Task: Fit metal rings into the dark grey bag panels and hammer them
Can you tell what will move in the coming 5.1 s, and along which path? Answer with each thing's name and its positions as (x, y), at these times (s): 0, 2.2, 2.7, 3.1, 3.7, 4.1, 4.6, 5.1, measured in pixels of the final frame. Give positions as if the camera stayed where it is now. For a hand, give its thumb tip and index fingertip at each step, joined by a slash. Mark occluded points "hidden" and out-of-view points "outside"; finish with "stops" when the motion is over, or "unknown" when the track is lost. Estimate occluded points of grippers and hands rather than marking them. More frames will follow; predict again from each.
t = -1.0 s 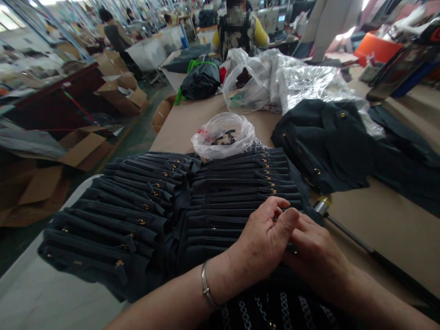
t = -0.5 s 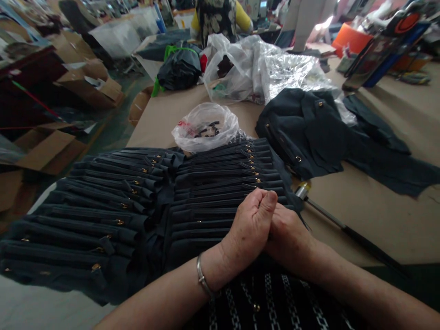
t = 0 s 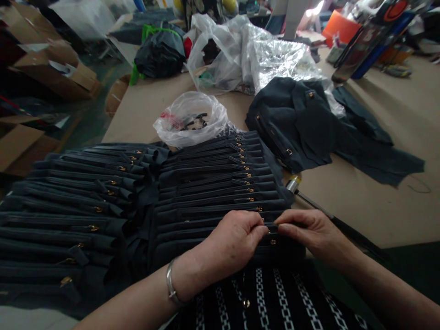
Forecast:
black and yellow mallet: (323, 211) (323, 211) (323, 211) (323, 211) (323, 211) (323, 211) (321, 213) (296, 177)
small dark zipper pull tab: hidden (202, 103) (272, 214) (281, 246) (272, 241) (267, 238) (257, 249) (257, 249)
left hand: (266, 227)/(262, 240) (206, 109)/(207, 113) (271, 216)/(270, 222) (275, 251)/(275, 260) (265, 242)/(260, 253) (257, 238)/(255, 246) (254, 174)/(245, 161) (255, 160)/(241, 144)
right hand: (277, 226)/(273, 228) (261, 207)/(260, 208) (271, 221)/(264, 217) (284, 254)/(277, 255) (282, 242)/(278, 246) (279, 238)/(277, 244) (346, 237)/(342, 220) unknown

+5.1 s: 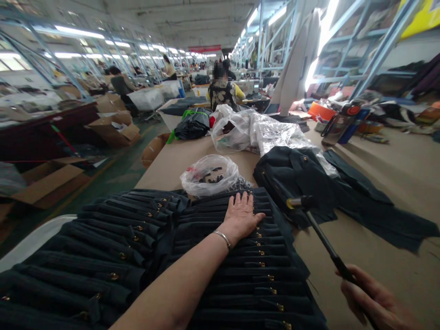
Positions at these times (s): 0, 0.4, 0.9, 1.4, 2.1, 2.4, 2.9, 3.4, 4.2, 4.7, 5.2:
black and yellow mallet: (304, 235) (277, 201) (279, 202) (285, 205) (292, 220) (289, 226) (297, 218) (289, 231) (285, 232) (293, 245) (292, 258)
left hand: (264, 214)/(251, 196) (265, 221)/(253, 201) (254, 215)/(248, 201) (249, 216)/(246, 202) (249, 216)/(246, 202) (249, 216)/(247, 202) (247, 211)/(245, 198) (255, 214)/(248, 199) (253, 240)/(249, 220) stops

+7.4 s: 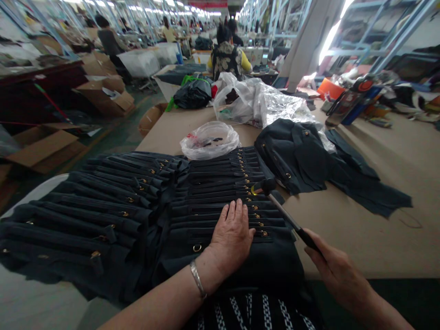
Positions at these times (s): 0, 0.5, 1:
black and yellow mallet: (285, 215) (305, 225) (286, 240)
right hand: (310, 250)/(301, 231) (316, 257)/(308, 238) (316, 277)/(305, 262)

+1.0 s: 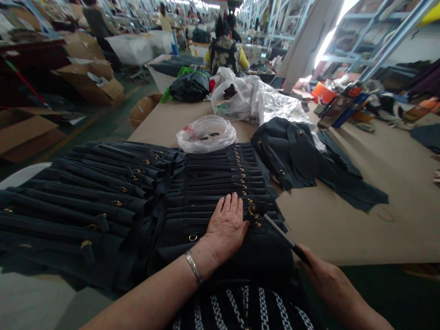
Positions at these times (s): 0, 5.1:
black and yellow mallet: (278, 231) (354, 214)
right hand: (305, 264)/(295, 251) (269, 161)/(268, 165)

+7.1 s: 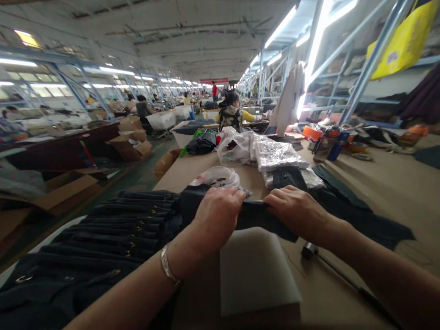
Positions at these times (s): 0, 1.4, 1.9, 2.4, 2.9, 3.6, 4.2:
dark grey zippered bag panel: (244, 213) (241, 244) stops
dark grey zippered bag panel: (289, 182) (287, 192) (299, 197) (303, 196) (303, 196) (268, 262) (246, 266)
left hand: (240, 204)/(242, 204) (247, 249)/(250, 229) (248, 249)/(249, 230) (249, 249)/(249, 229) (253, 253)/(249, 231) (253, 220)/(243, 226) (236, 221)/(231, 224)
right hand: (268, 207)/(265, 207) (294, 184)/(289, 184) (296, 188)/(290, 190) (297, 186)/(291, 188) (297, 179)/(294, 182) (275, 226)/(266, 214) (267, 225)/(268, 230)

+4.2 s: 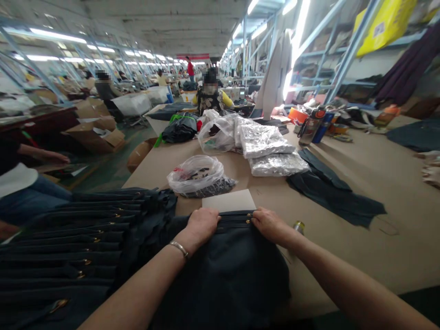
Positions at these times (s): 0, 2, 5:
dark grey zippered bag panel: (230, 266) (205, 230) (205, 230)
dark grey zippered bag panel: (327, 194) (261, 243) (257, 297)
left hand: (219, 218)/(213, 222) (223, 206)/(232, 217) (209, 273)/(201, 293)
right hand: (252, 218)/(253, 223) (265, 204)/(260, 205) (272, 261)/(265, 248)

